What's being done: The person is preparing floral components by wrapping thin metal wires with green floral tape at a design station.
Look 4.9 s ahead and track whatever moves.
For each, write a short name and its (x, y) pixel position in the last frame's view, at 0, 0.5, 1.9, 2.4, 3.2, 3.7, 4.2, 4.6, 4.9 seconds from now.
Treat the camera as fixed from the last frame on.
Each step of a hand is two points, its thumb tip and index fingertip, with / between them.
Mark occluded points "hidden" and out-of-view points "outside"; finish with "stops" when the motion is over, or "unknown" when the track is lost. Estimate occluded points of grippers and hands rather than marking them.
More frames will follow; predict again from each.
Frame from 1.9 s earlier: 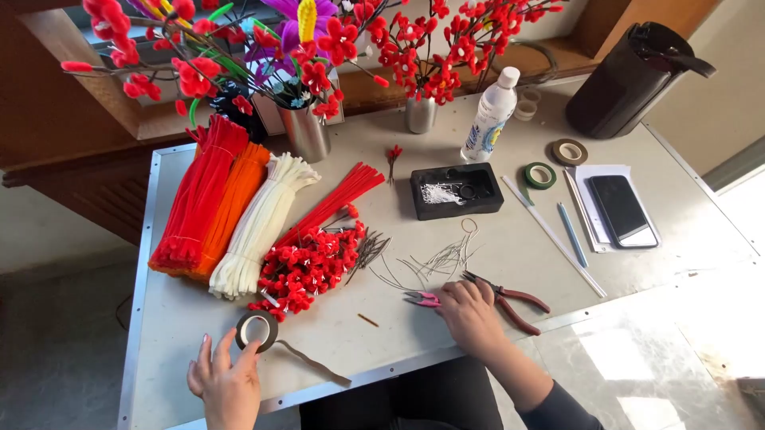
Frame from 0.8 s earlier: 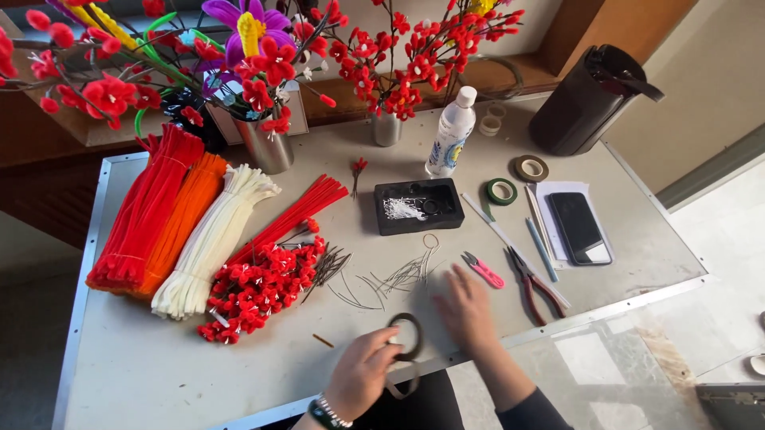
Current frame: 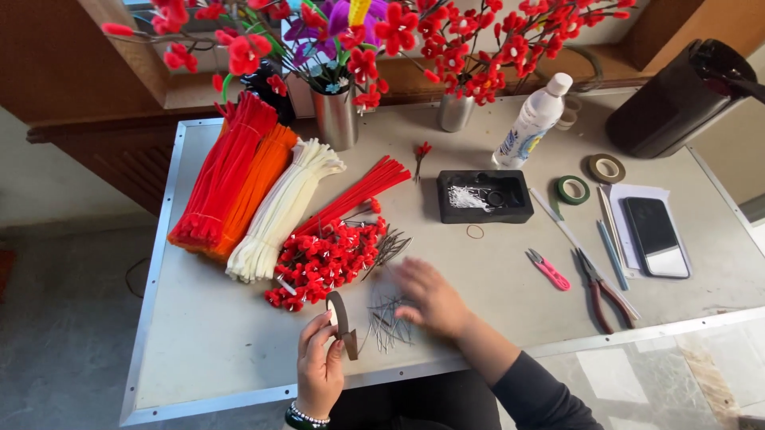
brown floral tape roll: (337, 315) (339, 314) (510, 249) (507, 255) stops
pile of thin metal wires: (387, 320) (391, 319) (391, 319) (391, 319) (387, 328) (392, 335) (394, 337) (392, 329) (387, 333)
left hand: (337, 341)/(335, 327) (339, 340)/(339, 326) (460, 313)/(462, 310) (361, 320)/(360, 306) (380, 344)/(375, 337) (410, 377)/(397, 326) stops
right hand: (395, 315)/(392, 274) (403, 320)/(408, 273) (509, 263)/(504, 260) (492, 305)/(496, 290) (412, 323)/(403, 317) (412, 313)/(400, 302) (421, 306)/(416, 304) (426, 298)/(419, 296) (420, 304)/(414, 300)

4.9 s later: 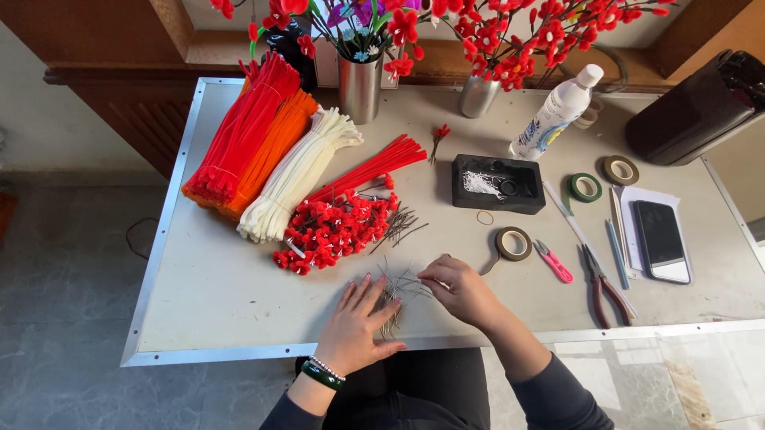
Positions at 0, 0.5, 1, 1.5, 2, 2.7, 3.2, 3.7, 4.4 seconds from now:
pile of thin metal wires: (394, 299) (426, 283) stops
single thin wire stem: hidden (378, 299) (392, 303) (428, 287) (431, 288) (436, 304) (443, 284) (443, 286) (441, 291)
left hand: (405, 344)/(401, 303) (392, 315)/(393, 291) (391, 297)/(399, 295) (412, 291)/(424, 283) (427, 298)/(435, 275) (431, 304)/(433, 315) (439, 280)/(443, 289) (431, 286)/(439, 288) (437, 281)/(439, 289)
right hand: (425, 281)/(418, 276) (407, 306)/(404, 305) (459, 269)/(466, 263) (443, 289)/(439, 289) (436, 292)/(442, 300) (442, 301)/(438, 307) (445, 286)/(447, 297) (447, 293)/(446, 287) (441, 296)/(444, 293)

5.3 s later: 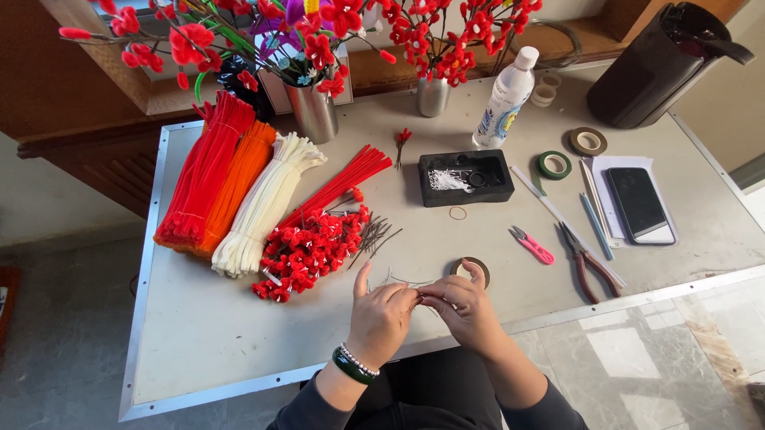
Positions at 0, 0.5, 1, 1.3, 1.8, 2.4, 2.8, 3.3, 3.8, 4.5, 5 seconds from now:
single thin wire stem: (418, 294) (422, 294) (434, 287) (451, 271) (448, 275) (450, 280) (458, 282) (448, 278) (453, 290) stops
left hand: (416, 293)/(414, 302) (423, 295)/(418, 303) (431, 290)/(440, 307) (449, 292)/(449, 267) (462, 279)/(460, 266) (455, 285)/(454, 284) (461, 297)/(455, 281) (436, 283)/(442, 282) (459, 307)/(462, 292) (440, 291)/(446, 293) (456, 307)/(456, 285)
right hand: (425, 298)/(418, 294) (429, 291)/(431, 295) (439, 290)/(442, 293) (473, 263)/(474, 267) (468, 267)/(468, 273) (468, 279)/(457, 276) (477, 275)/(468, 286) (459, 270)/(457, 280) (466, 284)/(469, 288) (473, 282)/(467, 280) (470, 283)/(461, 283)

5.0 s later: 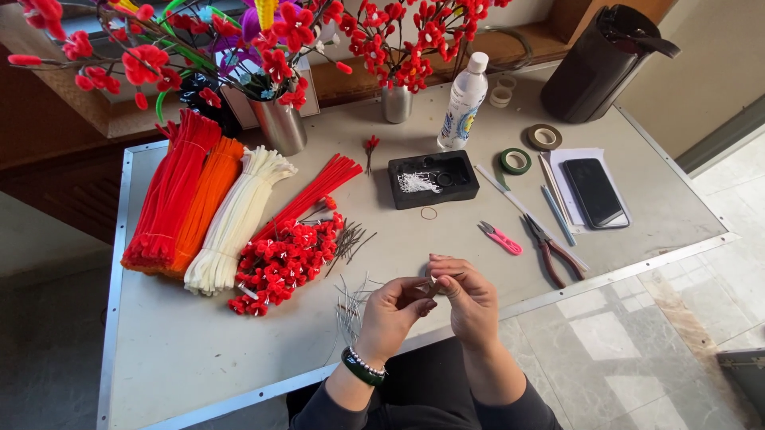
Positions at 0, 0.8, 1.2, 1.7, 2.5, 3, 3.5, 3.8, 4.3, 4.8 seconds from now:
single thin wire stem: (430, 284) (436, 282) (444, 272) (440, 273) (421, 276) (427, 267) (418, 284) (421, 290) (518, 236) (479, 253)
left hand: (433, 302)/(431, 282) (432, 305)/(430, 302) (432, 304)/(428, 303) (433, 304)/(428, 303) (428, 296)/(426, 303) (427, 300)/(426, 295) (420, 294)/(420, 294) (421, 299)/(422, 301) (440, 316)/(443, 307) (412, 329)/(453, 302)
right hand: (443, 277)/(435, 278) (440, 273)/(440, 282) (442, 273)/(445, 279) (434, 277)/(441, 287) (427, 292)/(419, 273) (420, 281)/(420, 290) (412, 291)/(416, 287) (424, 281)/(423, 282) (500, 236)/(500, 237) (450, 261)/(450, 267)

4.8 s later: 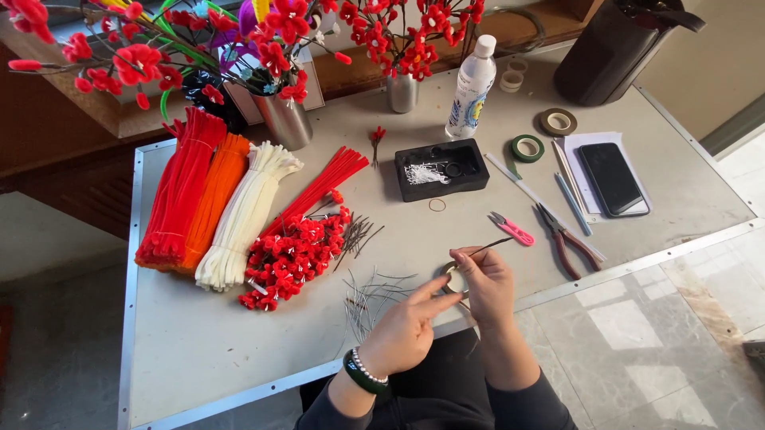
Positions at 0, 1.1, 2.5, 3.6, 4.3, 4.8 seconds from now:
single thin wire stem: (488, 246) (440, 273) (437, 284) (430, 310) (426, 316) (424, 324)
left hand: (419, 324)/(461, 297) (414, 290)/(417, 289) (418, 300)/(419, 302) (436, 322)/(425, 321) (440, 326)/(427, 324) (435, 325)/(438, 326)
right hand: (458, 254)/(458, 261) (422, 283)/(425, 296) (448, 288)/(438, 260) (424, 302)/(438, 307) (417, 302)/(428, 310) (416, 304)/(423, 310)

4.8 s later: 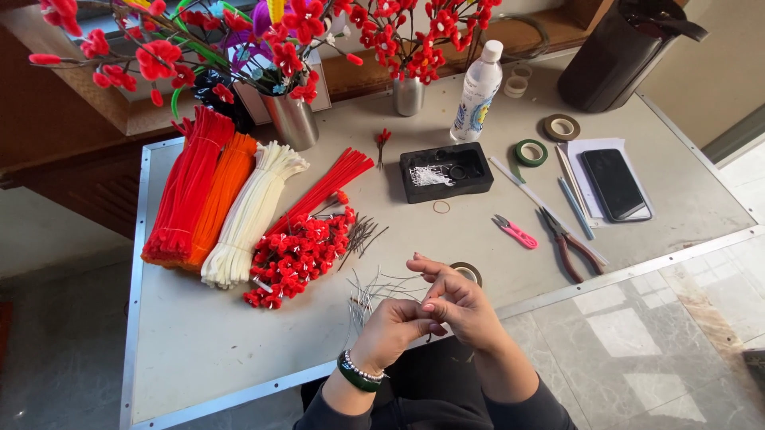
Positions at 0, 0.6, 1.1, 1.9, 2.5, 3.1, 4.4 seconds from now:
single thin wire stem: (430, 322) (434, 324) (433, 322) (437, 320) (434, 321) (447, 304) (435, 301)
left hand: (441, 325)/(444, 325) (448, 331)/(443, 334) (446, 329)/(437, 329) (449, 331)/(445, 331) (448, 329)/(439, 334) (438, 321)/(446, 319) (436, 306)/(439, 315)
right hand: (424, 302)/(430, 309) (440, 294)/(421, 293) (451, 281)/(450, 291) (457, 296)/(433, 288) (436, 310)/(432, 320) (443, 291)/(462, 301) (432, 299)/(442, 308)

